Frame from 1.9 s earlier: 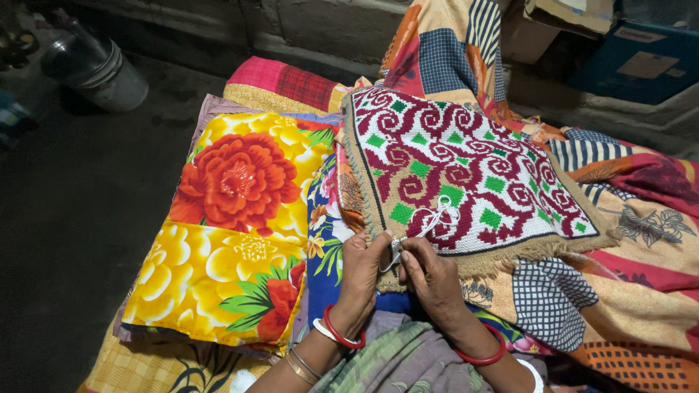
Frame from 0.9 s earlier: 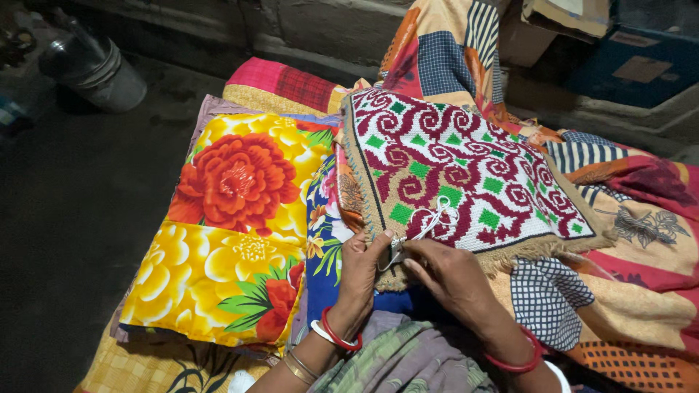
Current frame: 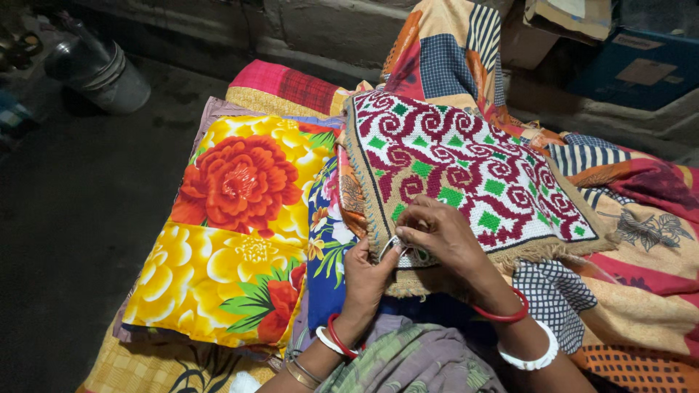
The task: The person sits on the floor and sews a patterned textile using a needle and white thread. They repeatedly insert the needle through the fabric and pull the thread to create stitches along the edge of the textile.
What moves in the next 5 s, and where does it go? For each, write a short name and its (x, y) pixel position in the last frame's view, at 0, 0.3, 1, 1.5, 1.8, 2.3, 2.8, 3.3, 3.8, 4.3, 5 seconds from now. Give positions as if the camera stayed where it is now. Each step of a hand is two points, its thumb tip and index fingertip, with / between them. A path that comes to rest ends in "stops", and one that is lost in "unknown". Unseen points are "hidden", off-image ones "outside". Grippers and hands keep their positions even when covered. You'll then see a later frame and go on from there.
needle with white thread: (395, 242) (406, 220) (424, 227) (416, 223) (454, 203) (472, 196) (482, 197) (464, 194) (444, 210) (443, 222) (444, 221)
left hand: (398, 249)/(398, 241) (399, 251)/(398, 240) (401, 249)/(398, 241) (400, 249)/(398, 240) (399, 250)/(398, 238) (391, 242)/(398, 252) (385, 239)/(399, 249) stops
right hand: (400, 234)/(403, 225) (423, 176)/(421, 181) (448, 216)/(434, 213) (428, 219)/(427, 216) (477, 182)/(477, 181) (501, 180)/(501, 180) (514, 178)/(512, 177) (500, 181)/(492, 188) (436, 241)/(432, 223) (410, 258)/(405, 258) (404, 257)/(402, 259)

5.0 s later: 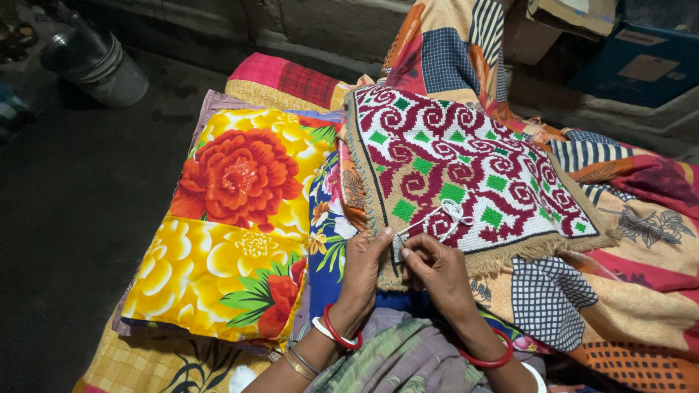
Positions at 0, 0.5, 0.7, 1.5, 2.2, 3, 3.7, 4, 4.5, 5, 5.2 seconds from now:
needle with white thread: (444, 216) (444, 216) (444, 216) (444, 214) (444, 214) (443, 216) (443, 215) (442, 215) (442, 215) (445, 212) (408, 224)
right hand: (404, 252)/(402, 254) (411, 256)/(404, 253) (411, 255)/(404, 251) (413, 250)/(403, 247) (413, 247)/(403, 247) (408, 253)/(405, 242) (408, 248)/(402, 245) (407, 249)/(402, 245) (407, 254)/(406, 246) (409, 245)/(411, 220) (423, 220)/(419, 203)

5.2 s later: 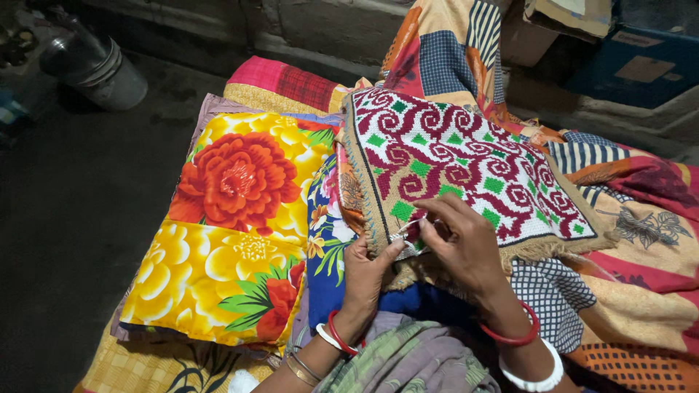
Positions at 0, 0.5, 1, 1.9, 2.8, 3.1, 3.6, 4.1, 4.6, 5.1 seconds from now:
needle with white thread: (408, 227) (410, 222) (464, 202) (415, 228) (452, 213) (412, 231) (414, 224) (448, 202) (458, 204) (423, 231)
right hand: (423, 223)/(419, 206) (422, 186)/(417, 194) (574, 151)/(571, 150) (424, 226)/(425, 224) (499, 176)/(498, 165) (422, 235)/(413, 218) (429, 220)/(431, 217) (465, 195)/(463, 195) (493, 198)/(488, 177) (414, 258)/(407, 258)

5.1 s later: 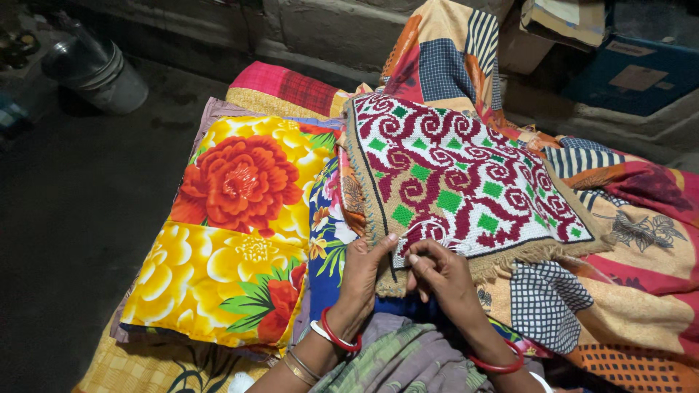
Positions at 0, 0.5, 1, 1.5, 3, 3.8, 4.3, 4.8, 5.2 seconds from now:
needle with white thread: (424, 231) (425, 231) (424, 228) (425, 229) (405, 239) (409, 238) (465, 201) (426, 220) (443, 200)
left hand: (394, 236)/(397, 235) (394, 236)/(397, 235) (396, 236)/(401, 232) (393, 235)/(396, 239) (395, 239)/(400, 238) (404, 246)/(402, 232) stops
right hand: (415, 258)/(408, 258) (412, 252)/(407, 255) (409, 246)/(403, 251) (409, 250)/(404, 249) (407, 246)/(416, 237) (404, 201)/(403, 202) (584, 149)/(579, 149) (442, 220)/(430, 208) (462, 188)/(462, 192)

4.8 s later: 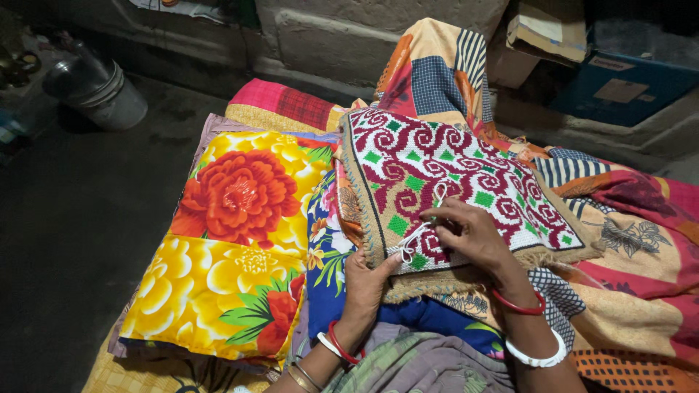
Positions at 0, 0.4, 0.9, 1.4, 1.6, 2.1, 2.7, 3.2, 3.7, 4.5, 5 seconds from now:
needle with white thread: (422, 229) (438, 210) (499, 204) (503, 205) (502, 205) (473, 228) (455, 231) stops
left hand: (400, 257)/(396, 243) (401, 256)/(397, 241) (402, 256)/(399, 244) (402, 256)/(400, 244) (402, 257)/(399, 243) (393, 247)/(397, 243) (395, 247)/(397, 244) (395, 247)/(398, 243) (396, 246)/(400, 245) (394, 244)/(397, 244) (397, 240)/(396, 238)
right hand: (437, 229)/(426, 217) (456, 198)/(457, 202) (551, 181)/(551, 183) (560, 186)/(558, 190) (556, 187)/(553, 189) (525, 204)/(528, 180) (415, 267)/(409, 266) (416, 264)/(409, 266) (412, 257)/(410, 266) (410, 259)/(408, 265) (409, 263)/(408, 262)

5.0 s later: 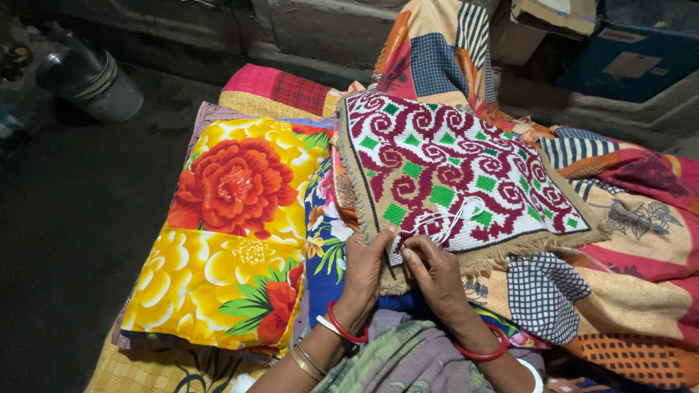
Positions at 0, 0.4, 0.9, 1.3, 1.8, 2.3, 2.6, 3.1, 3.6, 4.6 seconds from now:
needle with white thread: (450, 219) (449, 219) (449, 217) (448, 218) (450, 216) (436, 221) (437, 218) (456, 193) (418, 224) (464, 197)
left hand: (392, 229)/(392, 227) (392, 229)/(392, 227) (390, 229)/(393, 225) (390, 229)/(392, 225) (391, 232)/(395, 229) (398, 244)/(396, 231) (395, 244)/(394, 232) (400, 244)/(399, 235) stops
right hand: (405, 252)/(405, 250) (404, 247)/(403, 250) (410, 260)/(408, 248) (402, 260)/(406, 250) (404, 242)/(413, 234) (402, 220)/(403, 211) (394, 225)/(398, 221) (542, 134)/(542, 134) (430, 215)/(417, 209) (513, 170)/(512, 173)

